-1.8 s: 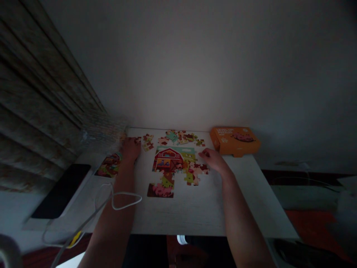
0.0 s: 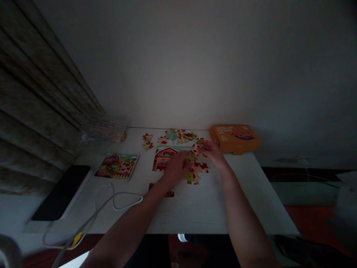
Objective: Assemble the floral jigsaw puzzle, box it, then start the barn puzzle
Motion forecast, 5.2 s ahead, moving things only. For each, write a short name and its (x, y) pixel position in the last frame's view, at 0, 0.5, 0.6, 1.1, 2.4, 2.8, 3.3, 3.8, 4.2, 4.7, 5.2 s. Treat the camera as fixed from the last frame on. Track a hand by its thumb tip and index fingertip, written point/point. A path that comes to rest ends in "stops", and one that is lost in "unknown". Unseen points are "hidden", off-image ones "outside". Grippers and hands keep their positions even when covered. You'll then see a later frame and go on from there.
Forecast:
partly assembled barn puzzle: (172, 165) (168, 165) (165, 166) (165, 166) (165, 166) (165, 166) (165, 166) (165, 166) (165, 166) (162, 164) (160, 163)
brown-spotted puzzle piece: (196, 150) (205, 156) (206, 161) (207, 165) (206, 166) (206, 166) (206, 166) (206, 166) (206, 166) (202, 165) (200, 162)
fence-pattern puzzle piece: (147, 145) (147, 145) (147, 145) (147, 145) (147, 145) (142, 144) (142, 144) (167, 148) (192, 159) (201, 160) (200, 171)
left hand: (193, 163)/(191, 155) (186, 166)/(184, 155) (185, 166)/(182, 155) (183, 166)/(181, 155) (141, 150)/(137, 142) (146, 147)/(142, 139) (145, 148)/(139, 141) (164, 143)/(163, 144) (189, 156)/(187, 158) (184, 164)/(181, 152) (180, 163)/(178, 151)
right hand: (196, 149)/(197, 145) (203, 153)/(204, 151) (204, 159)/(204, 156) (203, 164)/(207, 162) (204, 144)/(213, 153) (202, 144)/(212, 154) (202, 145)/(211, 154) (200, 146)/(207, 151) (195, 156)/(193, 151) (203, 156)/(203, 156) (202, 169)/(204, 167)

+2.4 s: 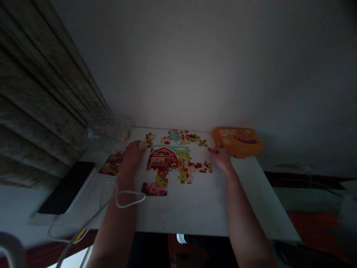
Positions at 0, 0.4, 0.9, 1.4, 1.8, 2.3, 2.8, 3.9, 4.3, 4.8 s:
brown-spotted puzzle piece: (208, 167) (208, 167) (208, 167) (208, 167) (208, 167) (205, 167) (202, 163) (207, 169) stops
fence-pattern puzzle piece: (147, 144) (147, 143) (147, 144) (172, 148) (196, 160) (204, 161) (203, 172) (202, 149) (195, 155) (195, 155)
left hand: (144, 149)/(141, 142) (149, 147)/(146, 139) (149, 148)/(142, 141) (168, 144)/(166, 144) (192, 157)/(190, 158) (186, 164)/(184, 153) (183, 163)/(181, 152) (180, 163)/(178, 152) (181, 164)/(178, 153) (193, 167)/(196, 158)
right hand: (207, 145)/(216, 155) (205, 146)/(214, 156) (205, 147)/(213, 156) (203, 147)/(209, 153) (197, 157)/(195, 152) (206, 158)/(206, 157) (205, 170)/(206, 169) (204, 148)/(206, 150) (204, 148)/(202, 142) (201, 150)/(203, 145)

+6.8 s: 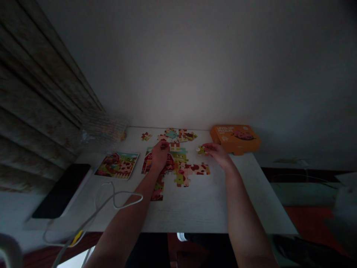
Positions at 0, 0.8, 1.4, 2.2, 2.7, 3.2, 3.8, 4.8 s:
fence-pattern puzzle piece: (174, 147) (173, 145) (173, 145) (174, 145) (174, 145) (174, 145) (172, 147) (147, 138)
green puzzle piece: (201, 150) (192, 158) (201, 160) stops
left hand: (168, 147)/(169, 146) (168, 146)/(169, 145) (171, 148)/(174, 146) (180, 156)/(184, 153) (199, 180)/(207, 175) (176, 153)/(177, 145) (172, 151)/(173, 145) (152, 141)/(150, 135)
right hand: (202, 148)/(202, 147) (194, 156)/(193, 157) (201, 158)/(201, 157) (202, 160)/(201, 157) (204, 162)/(200, 158) (203, 162)/(202, 157) (203, 154)/(203, 154) (199, 152)/(200, 153)

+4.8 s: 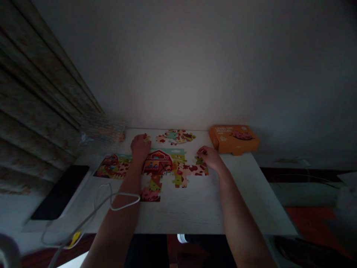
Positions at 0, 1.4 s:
left hand: (150, 142)/(148, 137) (157, 145)/(156, 138)

